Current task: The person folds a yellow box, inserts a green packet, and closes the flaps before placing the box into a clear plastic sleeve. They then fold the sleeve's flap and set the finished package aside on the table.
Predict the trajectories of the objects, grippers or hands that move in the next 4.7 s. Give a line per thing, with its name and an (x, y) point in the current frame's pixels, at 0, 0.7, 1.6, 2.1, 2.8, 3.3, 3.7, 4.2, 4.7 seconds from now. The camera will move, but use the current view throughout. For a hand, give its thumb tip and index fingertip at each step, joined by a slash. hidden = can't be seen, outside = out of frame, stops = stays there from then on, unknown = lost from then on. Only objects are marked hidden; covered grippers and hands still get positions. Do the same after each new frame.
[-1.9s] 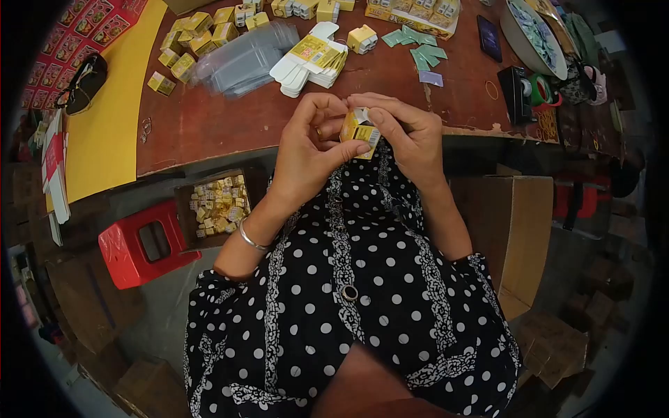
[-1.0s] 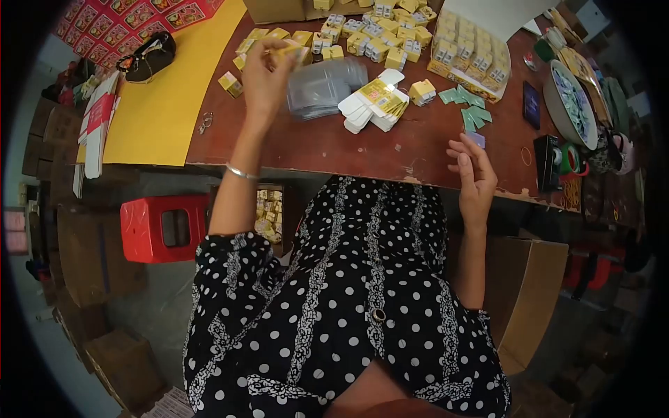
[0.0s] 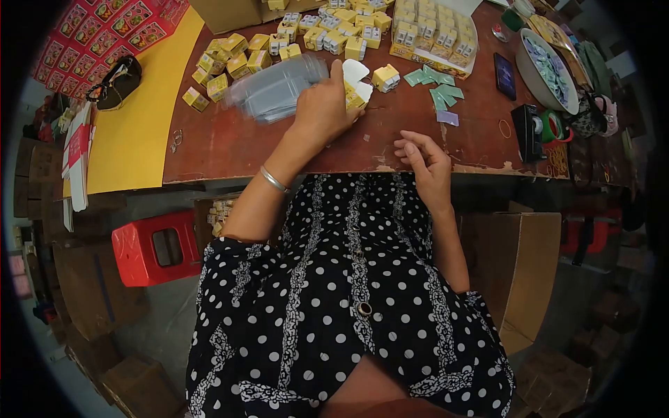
small yellow box: (350, 92) (387, 138) (369, 169) (370, 169) (374, 173) (375, 174) (375, 156) (323, 221) (349, 161)
left hand: (359, 112)/(337, 66) (391, 159)/(393, 117) (373, 170)/(360, 110) (379, 179)/(364, 112) (381, 173)/(388, 150) (381, 172)/(387, 152) (372, 157)/(367, 145) (304, 233)/(325, 206) (346, 185)/(342, 139)
right hand: (409, 144)/(403, 132) (394, 150)/(398, 113) (382, 163)/(379, 136) (385, 158)/(386, 152) (392, 158)/(395, 154) (390, 170)/(390, 164) (389, 166)/(398, 127) (443, 115)/(456, 113) (439, 128)/(444, 126)

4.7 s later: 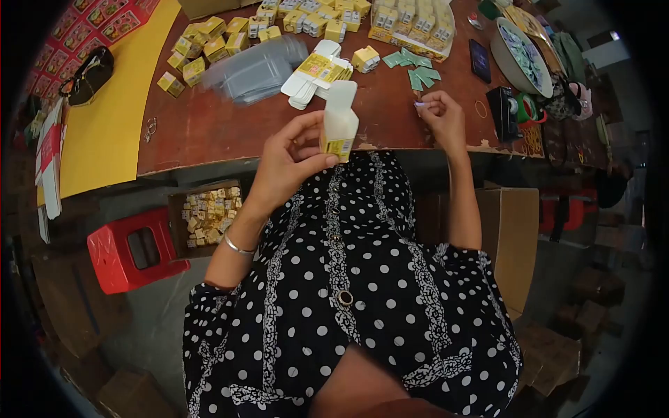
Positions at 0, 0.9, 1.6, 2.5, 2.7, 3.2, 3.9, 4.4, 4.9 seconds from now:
small yellow box: (338, 136) (372, 156) (362, 142) (359, 150) (343, 144) (168, 96) (164, 95) (161, 94) (162, 103)
small yellow box: (193, 71) (193, 71) (193, 71) (193, 71) (193, 71) (193, 71) (194, 67) (179, 88) (180, 89)
small yellow box: (178, 62) (178, 62) (178, 62) (178, 62) (178, 62) (178, 62) (187, 46) (178, 62) (178, 62)
left hand: (335, 159)/(329, 114) (366, 172)/(375, 139) (362, 156)/(347, 119) (357, 155)/(360, 133) (344, 157)/(344, 136) (181, 100)/(158, 82) (201, 66)/(169, 37) (176, 82)/(159, 60) (198, 53)/(195, 22)
right hand: (419, 107)/(424, 105) (369, 171)/(362, 124) (367, 147)/(368, 129) (370, 146)/(374, 137) (363, 150)/(355, 130) (378, 113)/(376, 100) (380, 116)/(380, 103) stops

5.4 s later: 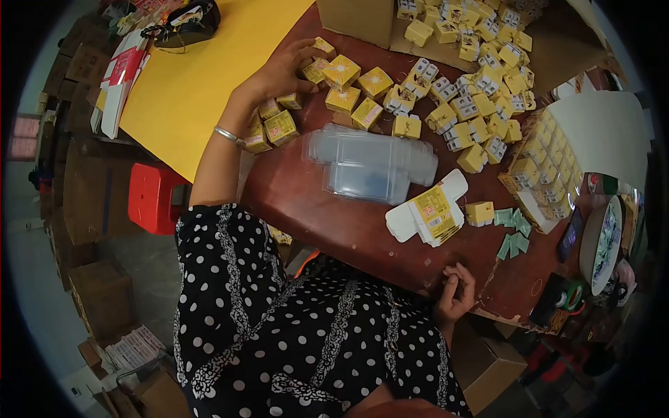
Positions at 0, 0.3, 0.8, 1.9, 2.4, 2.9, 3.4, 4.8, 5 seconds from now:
small yellow box: (342, 99) (342, 99) (351, 106) (323, 93) stops
small yellow box: hidden hidden hidden (453, 217) (447, 259) (423, 320) (418, 330) stops
small yellow box: (366, 114) (366, 114) (372, 114) (346, 97) stops
small yellow box: (341, 71) (350, 64) (353, 58) (342, 67) stops
left hand: (314, 89)/(327, 56) (305, 80)/(313, 48) (376, 117)/(390, 78) (443, 236)/(453, 185) (440, 279)/(453, 243) (425, 330)/(445, 304) (413, 336)/(431, 319) (419, 333)/(434, 313) (420, 334)/(435, 315)
right hand: (454, 277)/(458, 264) (453, 276)/(458, 264) (453, 277)/(457, 265) (452, 280)/(456, 272) (460, 296)/(475, 284) (426, 326)/(453, 299) (425, 331)/(434, 311) (435, 323)/(438, 320) (438, 316)/(440, 318)

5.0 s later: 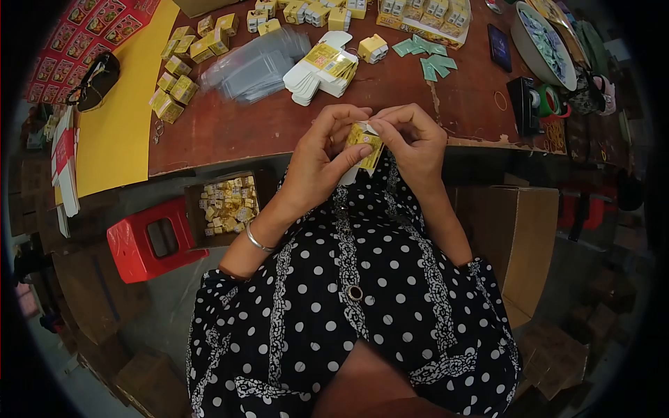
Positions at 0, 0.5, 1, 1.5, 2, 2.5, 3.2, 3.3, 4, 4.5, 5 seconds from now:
small yellow box: (364, 147) (364, 149) (361, 140) (366, 129) (364, 134) (365, 135) (366, 129) (365, 134) (335, 160) (342, 138) (368, 115)
small green packet: hidden hidden hidden hidden hidden hidden (456, 60) (456, 60) (447, 61) (451, 71) (426, 74)
left hand: (369, 149)/(364, 115) (367, 146)/(368, 126) (364, 138)/(360, 119) (377, 156)/(364, 104) (373, 153)/(372, 116) (368, 151)/(375, 118) (364, 156)/(361, 94) (367, 161)/(366, 97) (334, 172)/(338, 136) (338, 159)/(336, 119) (374, 142)/(360, 101)
right hand: (377, 124)/(380, 124) (374, 139)/(376, 134) (375, 149)/(372, 130) (388, 138)/(394, 124) (389, 139)/(389, 128) (382, 141)/(385, 133) (386, 142)/(390, 110) (386, 143)/(383, 132) (446, 63)/(455, 59) (452, 73)/(455, 66) (429, 83)/(427, 84)

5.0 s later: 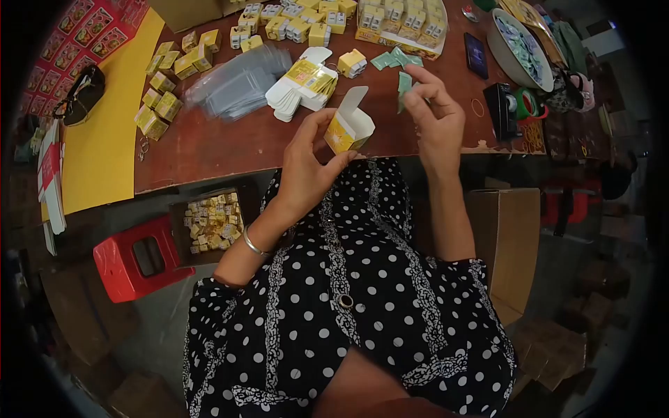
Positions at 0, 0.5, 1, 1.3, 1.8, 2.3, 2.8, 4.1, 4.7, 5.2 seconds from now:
small yellow box: (348, 130) (350, 132) (358, 155) (358, 161) (350, 145) (351, 150) (355, 157) (181, 82) stops
small green packet: (403, 88) (356, 112) hidden hidden hidden hidden hidden hidden hidden hidden
left hand: (355, 155)/(340, 116) (355, 153)/(334, 106) (358, 172)/(361, 136) (354, 167)/(360, 147) (349, 156)/(330, 119) (353, 163)/(341, 121) (355, 162)/(351, 131) (315, 87)/(291, 61) (328, 88)/(303, 71) (312, 89)/(306, 49)
right hand: (407, 96)/(405, 97) (385, 122)/(372, 114) (366, 160)/(353, 120) (364, 157)/(355, 130) (355, 151)/(352, 133) (356, 139)/(363, 131) (359, 148)/(362, 144) (392, 128)/(385, 122) unknown

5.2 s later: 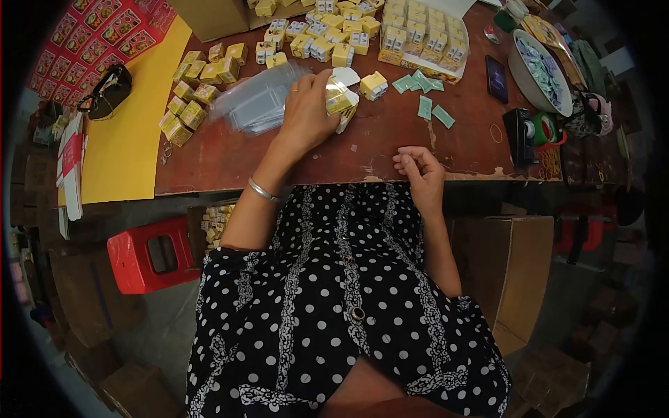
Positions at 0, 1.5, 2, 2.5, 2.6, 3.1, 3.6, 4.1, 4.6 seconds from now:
small yellow box: (337, 96) (371, 179) (366, 176) (358, 176) (361, 177) (363, 180) (361, 183) (368, 184) (362, 173)
left hand: (333, 110)/(328, 70) (369, 200)/(370, 167) (368, 193)/(355, 165) (372, 192)/(356, 165) (373, 192)/(359, 166) (371, 189)/(357, 163) (371, 183)/(367, 167) (362, 193)/(361, 156) (362, 193)/(360, 150)

